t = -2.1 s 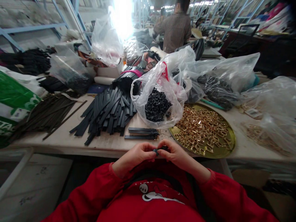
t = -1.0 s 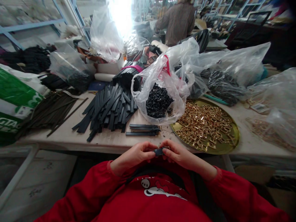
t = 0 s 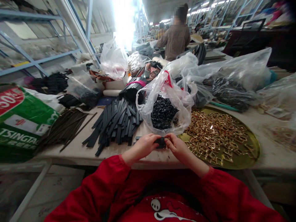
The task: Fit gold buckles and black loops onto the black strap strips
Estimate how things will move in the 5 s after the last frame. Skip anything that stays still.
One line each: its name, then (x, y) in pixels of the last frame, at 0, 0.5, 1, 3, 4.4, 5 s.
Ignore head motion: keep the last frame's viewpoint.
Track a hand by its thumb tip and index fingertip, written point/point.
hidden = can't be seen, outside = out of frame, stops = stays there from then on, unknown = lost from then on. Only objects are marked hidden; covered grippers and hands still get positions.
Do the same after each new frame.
black strap with gold buckle: (160, 142) (158, 144) (183, 153) hidden hidden hidden
bunch of buckled black straps: (155, 140) (158, 143) (184, 152) hidden hidden hidden
black strap strip: hidden hidden hidden hidden (151, 156) (157, 153)
left hand: (159, 146)/(163, 139) (154, 147)/(156, 138) (188, 164)/(186, 172) (121, 114)/(119, 115) (153, 144)/(158, 143) (159, 149)/(165, 150)
right hand: (166, 141)/(165, 139) (166, 142)/(163, 140) (184, 174)/(175, 157) (178, 158)/(169, 155) (167, 121)/(167, 121) (171, 131)/(168, 131)

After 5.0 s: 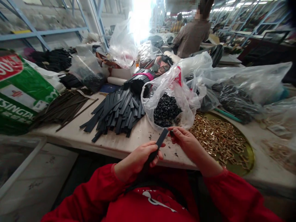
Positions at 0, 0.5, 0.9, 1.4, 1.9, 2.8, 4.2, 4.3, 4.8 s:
black strap strip: (156, 147) (161, 145) (162, 148) (155, 165) (153, 172) (169, 149) (164, 148) (164, 150) (172, 149)
gold buckle: hidden hidden hidden hidden hidden hidden (173, 145) (170, 146) (168, 150)
small black loop: (172, 133) (172, 140) (170, 143) hidden hidden hidden hidden hidden hidden
left hand: (158, 144)/(164, 146) (159, 150)/(160, 154) (160, 152)/(159, 158) (164, 158)/(168, 162) (163, 165)/(168, 165) (168, 151)/(168, 152) (166, 149)/(166, 153) (167, 152)/(167, 155) (170, 155)/(169, 158)
right hand: (174, 129)/(170, 128) (174, 138)/(171, 138) (172, 141)/(170, 142) (174, 145)/(175, 149) (173, 146)/(172, 150) (181, 143)/(179, 144) (175, 146)/(175, 142) (173, 147)/(173, 144) (171, 150)/(171, 153)

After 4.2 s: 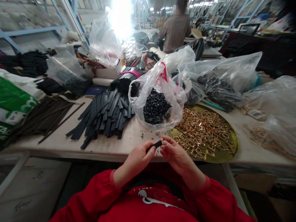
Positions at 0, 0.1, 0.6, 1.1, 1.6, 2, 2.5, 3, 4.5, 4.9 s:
black strap strip: (154, 146) (154, 148) (162, 147) (161, 152) (156, 145) (150, 136) (151, 137) (152, 149) (160, 165) (160, 165)
gold buckle: (162, 142) (160, 144) (157, 148) (155, 150) hidden hidden hidden hidden hidden hidden
small black loop: hidden hidden hidden hidden hidden hidden (157, 132) (154, 149) hidden hidden
left hand: (156, 148)/(157, 151) (157, 150)/(158, 153) (159, 153)/(160, 156) (158, 154)/(156, 159) (156, 148)/(155, 145) (150, 137)/(149, 140) (153, 137)/(153, 141) (152, 150)/(155, 143) (160, 169)/(163, 162) (160, 169)/(164, 163)
right hand: (164, 143)/(164, 139) (162, 144)/(162, 141) (160, 148)/(161, 150) (161, 153)/(162, 155) (158, 144)/(157, 148) (162, 115)/(161, 117) (158, 132)/(160, 135) (159, 145)/(155, 146) (162, 160)/(162, 162) (162, 163)/(162, 165)

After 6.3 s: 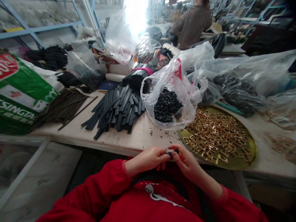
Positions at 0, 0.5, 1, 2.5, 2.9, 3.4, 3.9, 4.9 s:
black strap strip: (169, 154) (163, 146) (155, 141) (164, 139) stops
black strap strip: hidden hidden hidden (153, 145) (163, 132) (164, 150) (172, 146) (179, 137)
small black loop: hidden hidden hidden hidden (172, 127) (169, 148) hidden hidden
left hand: (170, 157)/(167, 165) (165, 148)/(161, 153) (133, 119)/(135, 120) (161, 136)/(164, 132) (163, 135)/(163, 140) (161, 150)/(158, 158) (169, 150)/(171, 142) (188, 144)/(182, 144)
right hand: (172, 153)/(168, 150) (167, 146)/(164, 144) (169, 136)/(169, 132) (173, 118)/(174, 116) (174, 125)/(174, 130) (170, 148)/(169, 145) (168, 148)/(167, 147) (192, 149)/(191, 150)

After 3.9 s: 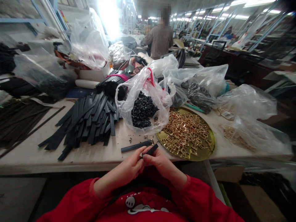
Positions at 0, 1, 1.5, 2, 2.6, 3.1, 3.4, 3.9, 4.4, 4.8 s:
black strap strip: (149, 152) (153, 143) (149, 146) (149, 147) (145, 149) (148, 156) (148, 160) (148, 160) (151, 159) (150, 158)
gold buckle: hidden hidden (161, 145) (154, 150) (157, 147) (145, 156) (148, 161) (145, 160) hidden hidden
left hand: (145, 158)/(148, 149) (161, 148)/(157, 149) (156, 151)/(154, 150) (155, 153)/(153, 154) (145, 153)/(146, 159) (147, 162)/(147, 161) (149, 164)/(146, 168) (149, 163)/(146, 168) (148, 162)/(145, 166) (149, 164)/(144, 168)
right hand: (144, 156)/(144, 155) (164, 153)/(164, 154) (159, 148)/(153, 153) (157, 150)/(157, 153) (157, 148)/(157, 143) (147, 157)/(147, 155) (151, 156)/(149, 159) (152, 155)/(151, 157) (149, 161)/(152, 161) (148, 161)/(151, 162)

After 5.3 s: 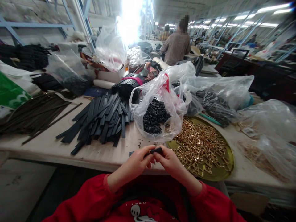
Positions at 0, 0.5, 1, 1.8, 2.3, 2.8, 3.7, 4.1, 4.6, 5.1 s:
black strap strip: (156, 151) (150, 141) (150, 148) (153, 160) (153, 166) (153, 167) (156, 168) (153, 173) (159, 174) (157, 186)
small black loop: hidden hidden (157, 145) (156, 160) (158, 164) (157, 166) (158, 168) hidden hidden hidden
left hand: (153, 155)/(157, 148) (149, 143)/(150, 145) (153, 148)/(152, 152) (153, 164)/(152, 169) (154, 166)/(153, 171) (154, 167)/(153, 172) (154, 169)/(152, 162) (155, 175)/(154, 172) (160, 179)/(159, 176) (156, 191)/(162, 184)
right hand: (154, 154)/(155, 158) (159, 128)/(159, 129) (160, 146)/(160, 146) (159, 161)/(157, 156) (161, 164)/(160, 159) (160, 165)/(161, 166) (163, 166)/(161, 165) (160, 171)/(160, 175) (159, 173)/(159, 175) (160, 186)/(158, 187)

